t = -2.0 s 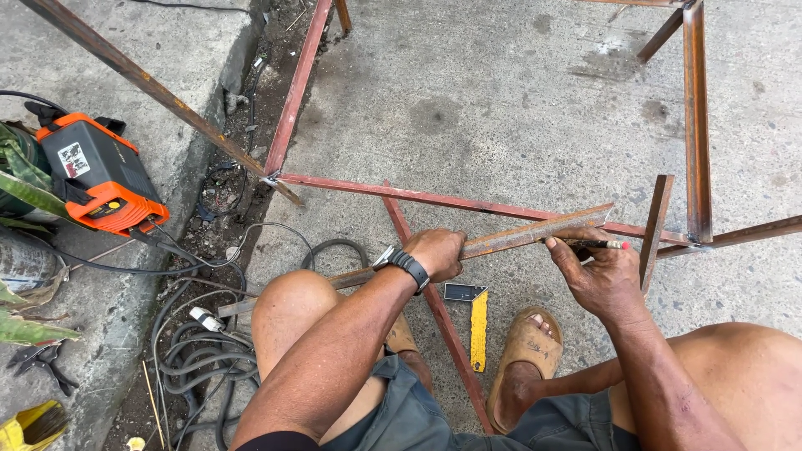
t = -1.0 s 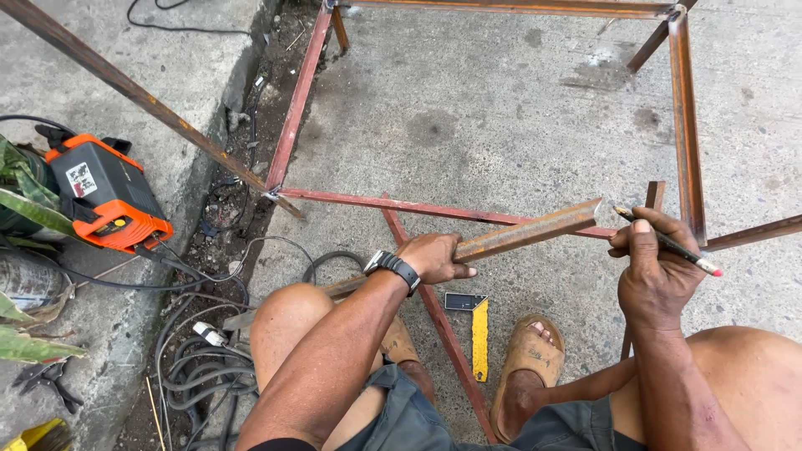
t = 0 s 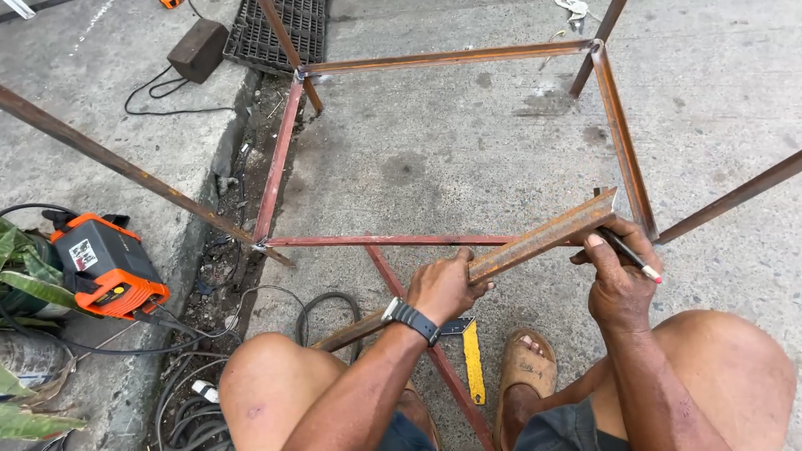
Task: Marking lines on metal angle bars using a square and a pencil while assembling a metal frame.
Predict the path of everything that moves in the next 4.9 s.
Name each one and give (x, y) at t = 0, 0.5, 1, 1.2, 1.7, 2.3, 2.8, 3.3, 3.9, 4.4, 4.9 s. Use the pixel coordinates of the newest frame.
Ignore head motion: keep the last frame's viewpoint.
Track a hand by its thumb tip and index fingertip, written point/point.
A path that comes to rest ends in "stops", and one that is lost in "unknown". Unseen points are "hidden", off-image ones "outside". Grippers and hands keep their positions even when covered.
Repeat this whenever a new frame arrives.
long rusty angle bar with pencil marks: (466, 272) (443, 287) (443, 291) (448, 293) (451, 293) stops
black pencil with red eraser: (628, 253) (590, 267) (580, 272) (574, 276) (580, 277) stops
left hand: (487, 290)/(471, 261) (454, 310)/(453, 283) (454, 312)/(458, 284) (455, 313)/(460, 285) (459, 310)/(463, 285) (459, 309)/(463, 283) (465, 299)/(462, 281) stops
right hand: (593, 238)/(597, 222) (550, 259)/(560, 243) (538, 261)/(543, 254) (534, 266)/(539, 256) (539, 263)/(546, 252) stops

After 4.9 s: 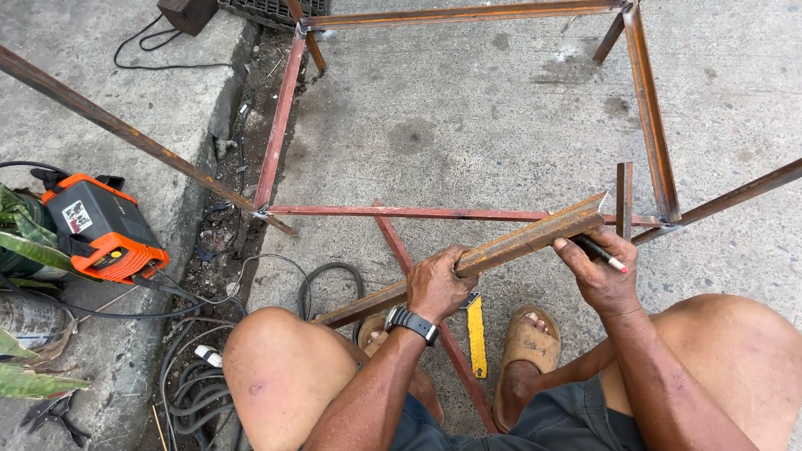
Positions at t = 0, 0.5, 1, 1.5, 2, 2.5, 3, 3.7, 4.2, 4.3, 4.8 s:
long rusty angle bar with pencil marks: (462, 264) (462, 264) (462, 264) (462, 263) (463, 264) (462, 266) (407, 220) (382, 208) (414, 220) (411, 216) (387, 200)
black pencil with red eraser: (597, 249) (597, 249) (597, 249) (596, 249) (597, 250) (593, 253) (576, 241) (476, 272) (471, 329) stops
left hand: (473, 275)/(468, 257) (473, 273)/(469, 257) (472, 273)/(469, 257) (472, 273)/(469, 257) (470, 277)/(470, 257) (460, 285)/(467, 259) (421, 237)/(426, 233) (388, 227)/(390, 208) (427, 236)/(415, 213) (423, 236)/(409, 214) (405, 217)/(386, 200)
right hand: (556, 240)/(566, 226) (557, 240)/(565, 226) (556, 239)/(566, 225) (554, 238)/(564, 228) (557, 241)/(567, 229) (548, 238)/(555, 228) (548, 240)/(545, 228) (471, 291)/(469, 288) (465, 339)/(486, 336) (464, 336)/(490, 331) (467, 333)/(485, 326)

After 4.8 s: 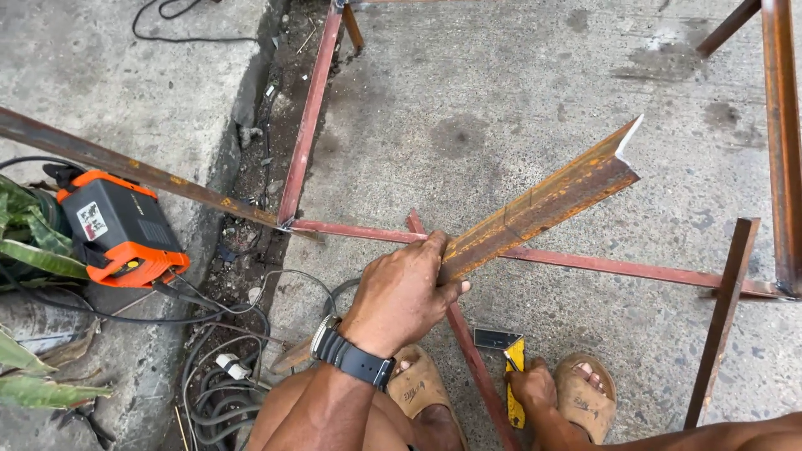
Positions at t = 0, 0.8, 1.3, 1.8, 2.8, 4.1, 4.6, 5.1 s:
long rusty angle bar with pencil marks: (441, 264) (431, 269) (444, 264) (426, 266) (431, 270) (423, 261) (435, 265) (422, 256)
shorter rusty angle bar: (722, 323) (722, 323) (722, 323) (722, 323) (722, 323) outside (578, 253) (546, 238)
yellow try square with black handle: (515, 370) (462, 345) (446, 319) (429, 290) stops
left hand: (462, 288)/(440, 265) (448, 292)/(439, 252) (456, 289)/(450, 252) (455, 289)/(437, 254) (461, 293)/(443, 259) (453, 281)/(425, 267) (460, 289)/(445, 257) (450, 273)/(435, 247)
right hand: (508, 375)/(527, 367) (450, 309)/(453, 312) (450, 284)/(459, 286) (768, 224)/(763, 272) (676, 429)/(664, 412) outside (575, 260)/(564, 249) (541, 267)/(532, 250)

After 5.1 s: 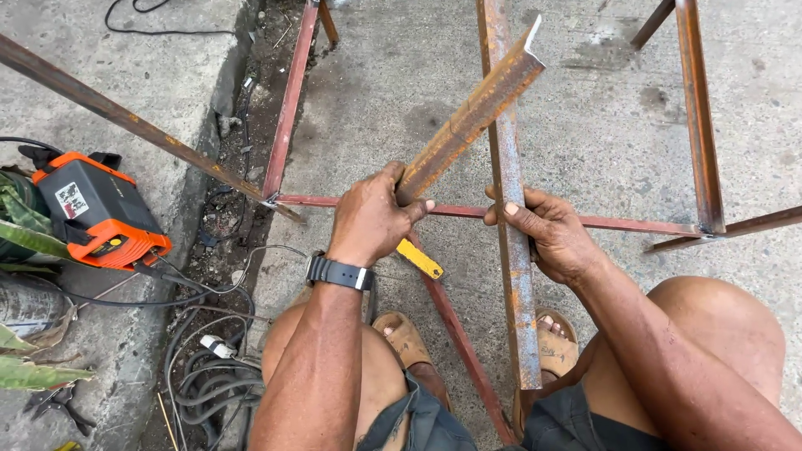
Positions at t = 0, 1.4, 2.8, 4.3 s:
long rusty angle bar with pencil marks: (401, 193) (373, 177) (432, 212) (451, 215)
shorter rusty angle bar: (509, 194) (466, 223) (453, 227) (518, 181)
left hand: (426, 206)/(412, 186) (403, 176)/(388, 164) (464, 221)/(434, 161) (482, 234)/(473, 185)
right hand: (503, 205)/(495, 193) (462, 293)/(452, 270) (450, 311)/(444, 297) (512, 197)/(511, 188)

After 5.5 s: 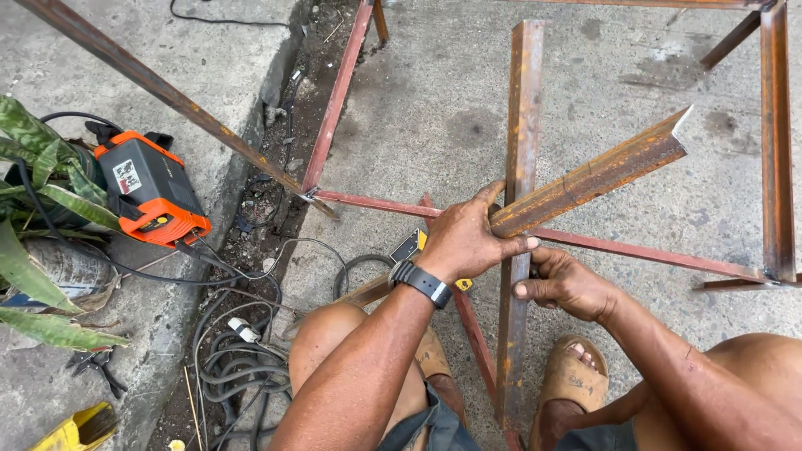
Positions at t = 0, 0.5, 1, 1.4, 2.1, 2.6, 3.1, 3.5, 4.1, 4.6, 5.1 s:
long rusty angle bar with pencil marks: (494, 227) (499, 235) (505, 242) (501, 230) (451, 190) (436, 186) (444, 189) (445, 189) (451, 194) stops
shorter rusty angle bar: (518, 225) (518, 213) (520, 219) (516, 210) (616, 164) (666, 191) (663, 183) (658, 182) (653, 178) (650, 184) (647, 183)
black pencil with red eraser: hidden hidden hidden (534, 254) (611, 207) (700, 197) (688, 205) (672, 211) (667, 211) stops
left hand: (535, 248)/(505, 183) (535, 252)/(507, 224) (536, 257)/(507, 234) (530, 239)/(504, 224) (487, 200)/(469, 164) (477, 187)/(454, 163) (481, 193)/(459, 169) (482, 194)/(461, 171) (485, 205)/(448, 196) (487, 200)/(447, 198) (485, 197)/(447, 197)
right hand: (517, 291)/(508, 264) (499, 309)/(487, 286) (494, 312)/(486, 291) (507, 281)/(510, 260) (567, 216)/(575, 205) (653, 192)/(658, 198) (638, 203)/(650, 208) (622, 208)/(635, 208) (617, 209)/(632, 209) stops

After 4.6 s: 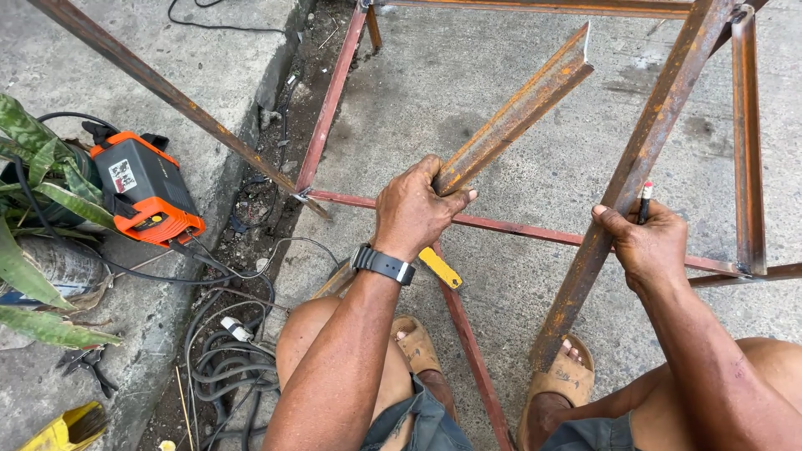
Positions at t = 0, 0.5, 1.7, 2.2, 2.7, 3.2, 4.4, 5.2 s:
long rusty angle bar with pencil marks: (440, 187) (440, 187) (437, 187) (436, 187) (427, 182) (425, 184) (417, 187) (411, 185)
shorter rusty angle bar: (628, 182) (625, 181) (614, 190) (601, 211) (604, 207) (581, 229) (567, 226) (554, 208)
black pencil with red eraser: (643, 208) (642, 208) (633, 211) (627, 213) (627, 214) (600, 224) (570, 232) (555, 183)
left hand: (472, 195)/(435, 193) (471, 193)/(435, 193) (456, 192)/(436, 188) (458, 192)/(438, 187) (451, 189)/(430, 185) (446, 192)/(435, 181) (438, 192)/(426, 185) (424, 191)/(420, 179)
right hand: (597, 207)/(611, 209) (595, 208)/(608, 210) (591, 212)/(604, 213) (585, 213)/(600, 219) (581, 219)/(595, 217) (563, 228)/(572, 239) (557, 244)/(557, 251) (552, 197)/(553, 199)

